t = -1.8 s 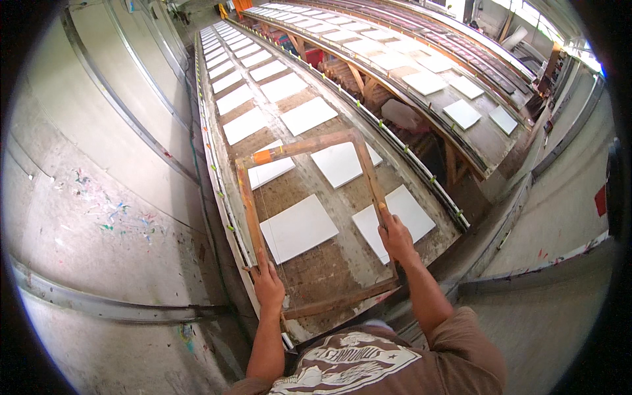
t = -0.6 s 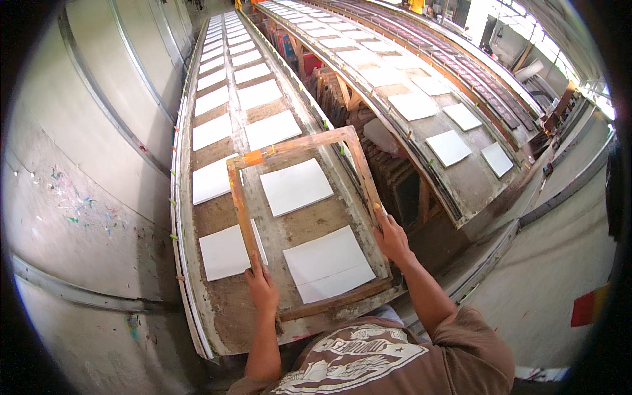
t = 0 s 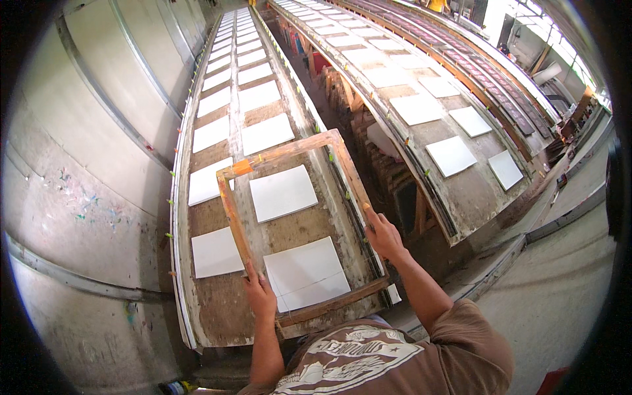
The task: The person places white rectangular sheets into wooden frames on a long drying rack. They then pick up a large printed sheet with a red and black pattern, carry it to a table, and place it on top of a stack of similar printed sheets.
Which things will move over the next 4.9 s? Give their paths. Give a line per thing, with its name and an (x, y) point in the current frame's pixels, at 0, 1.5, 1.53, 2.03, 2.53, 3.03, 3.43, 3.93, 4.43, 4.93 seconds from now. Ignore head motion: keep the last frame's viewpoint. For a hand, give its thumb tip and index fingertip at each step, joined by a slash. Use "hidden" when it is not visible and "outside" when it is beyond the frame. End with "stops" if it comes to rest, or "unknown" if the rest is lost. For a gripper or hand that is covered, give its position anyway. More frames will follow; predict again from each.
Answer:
wooden frame with orange tape: (302, 225) (346, 190) (348, 190) (359, 190) (345, 196) (357, 183) (392, 174) (425, 157) (447, 147) (464, 145)
left hand: (261, 276)/(248, 261) (311, 245)/(297, 231) (313, 245)/(298, 230) (328, 250)/(313, 237) (327, 259)/(308, 250) (337, 245)/(320, 233) (359, 220)/(348, 204) (392, 193)/(384, 176) (415, 170)/(410, 152) (426, 149)/(428, 131)
right hand: (368, 229)/(369, 205) (399, 188)/(397, 169) (401, 187)/(398, 169) (409, 185)/(406, 164) (392, 177)/(386, 158) (402, 173)/(397, 153) (436, 175)/(435, 157) (463, 169)/(463, 151) (479, 169)/(483, 150) (493, 179)/(500, 167)

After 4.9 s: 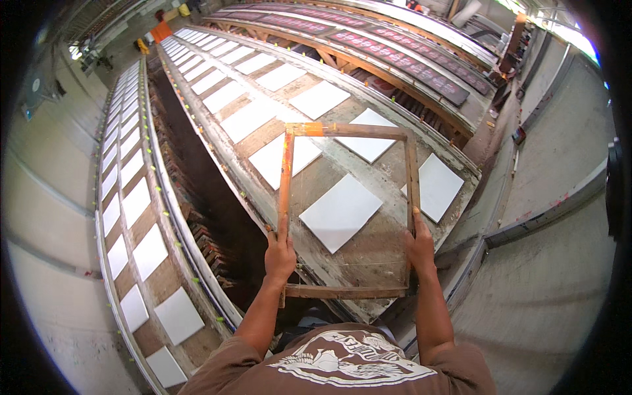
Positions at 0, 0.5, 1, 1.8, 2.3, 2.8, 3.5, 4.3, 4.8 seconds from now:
wooden frame with orange tape: (349, 207) (361, 205) (349, 186) (305, 154) (278, 125) (262, 112) (238, 93) (222, 78) (214, 72)
left hand: (290, 238)/(283, 215) (297, 219)/(295, 196) (291, 191)/(294, 169) (256, 156)/(260, 136) (240, 129)/(244, 113) (226, 121)/(229, 105) (211, 103)/(214, 90) (202, 87)/(205, 77) (194, 83)/(197, 73)
right hand: (408, 233)/(418, 209) (413, 244)/(426, 223) (395, 237)/(414, 222) (343, 202)/(362, 187) (307, 167)/(322, 153) (288, 147)/(304, 135) (252, 118)/(264, 107) (232, 95)/(241, 85) (224, 85)/(233, 76)

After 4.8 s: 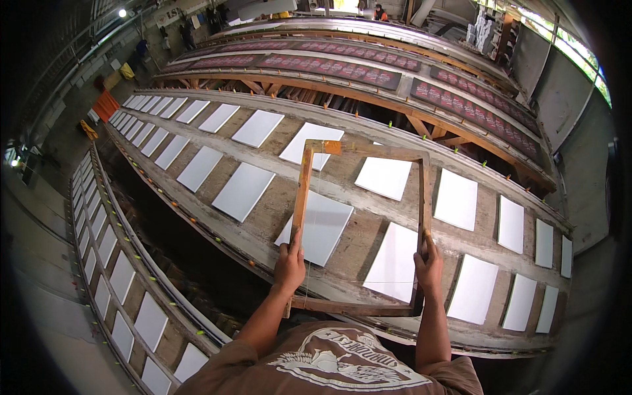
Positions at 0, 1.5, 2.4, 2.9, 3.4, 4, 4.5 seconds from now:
wooden frame with orange tape: (361, 225) (233, 167) (196, 158) (177, 146) (168, 143) (153, 135) (146, 134)
left hand: (300, 252)/(298, 229) (199, 186)/(197, 168) (170, 174)/(169, 160) (158, 161)/(157, 148) (150, 158)/(149, 145) (140, 148)/(140, 138) (132, 148)/(132, 139)
right hand: (418, 255)/(428, 233) (273, 196)/(281, 175) (221, 180)/(229, 162) (194, 167)/(201, 151) (184, 160)/(190, 146) (162, 148)/(168, 136) (156, 144)/(160, 133)

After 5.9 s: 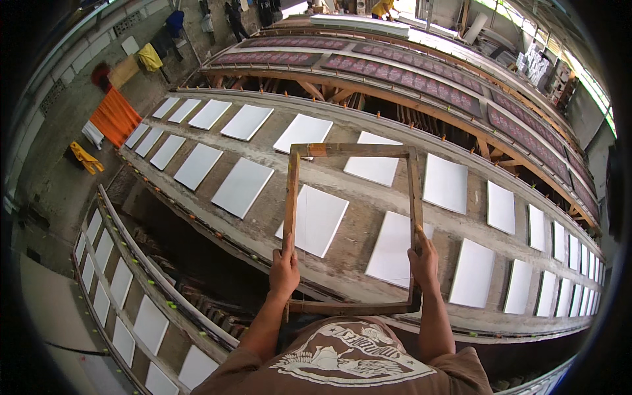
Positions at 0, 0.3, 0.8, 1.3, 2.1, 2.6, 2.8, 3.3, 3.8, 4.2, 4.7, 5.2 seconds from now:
wooden frame with orange tape: (354, 226) (323, 211) (291, 195) (242, 175) (202, 160) (184, 146) (182, 146) (174, 141) (164, 140) (158, 140) (147, 131) (140, 131)
left hand: (296, 256)/(288, 233) (267, 236)/(262, 213) (241, 222)/(235, 201) (203, 199)/(199, 180) (174, 182)/(168, 169) (161, 163)/(157, 153) (159, 163)/(155, 152) (154, 157)/(151, 145) (148, 153)/(148, 140) (142, 153)/(142, 142) (135, 142)/(136, 132) (128, 144)/(128, 135)
right hand: (414, 252)/(421, 227) (383, 245)/(392, 221) (354, 224)/(362, 201) (285, 203)/(292, 182) (236, 178)/(244, 160) (207, 164)/(213, 147) (205, 163)/(210, 146) (190, 158)/(197, 144) (174, 157)/(180, 144) (169, 154)/(173, 141) (153, 145)/(157, 133) (149, 140)/(152, 129)

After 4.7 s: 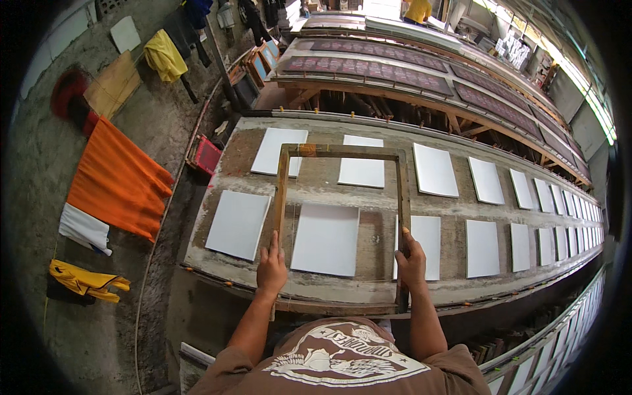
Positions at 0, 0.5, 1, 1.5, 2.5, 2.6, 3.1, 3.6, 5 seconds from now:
wooden frame with orange tape: (342, 226) (297, 227) (229, 216) (195, 212) (161, 183) (165, 177) (187, 167) (202, 133) (244, 86)
left hand: (282, 254)/(274, 231) (246, 262)/(233, 239) (190, 243)/(179, 225) (163, 239)/(154, 222) (140, 201)/(135, 187) (143, 195)/(139, 181) (165, 186)/(164, 177) (178, 151)/(178, 144) (225, 89)/(226, 86)
right hand: (401, 253)/(407, 229) (363, 245)/(365, 220) (285, 238)/(286, 212) (243, 228)/(241, 202) (189, 202)/(189, 180) (190, 195)/(190, 172) (198, 171)/(201, 152) (215, 130)/(220, 117) (263, 93)/(269, 91)

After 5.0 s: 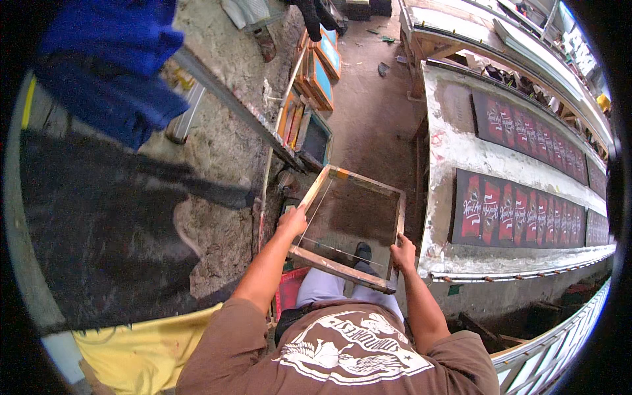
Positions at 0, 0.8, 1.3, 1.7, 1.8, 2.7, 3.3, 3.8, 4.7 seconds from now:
wooden frame with orange tape: (351, 225) (352, 128) (345, 91) (337, 80) (335, 80) (325, 88) stops
left hand: (304, 220)/(302, 205) (352, 119)/(331, 120) (343, 76)/(328, 72) (334, 70)/(320, 66) (330, 71)/(318, 66) (321, 80)/(310, 77) (315, 80)/(306, 76) (325, 79)/(319, 79) (409, 80)/(411, 86)
right hand: (394, 246)/(400, 233) (374, 164)/(381, 164) (353, 124)/(356, 128) (337, 103)/(336, 105) (333, 102)/(334, 104) (327, 107)/(328, 109) (319, 104)/(323, 112) (328, 88)/(331, 95) (414, 79)/(419, 83)

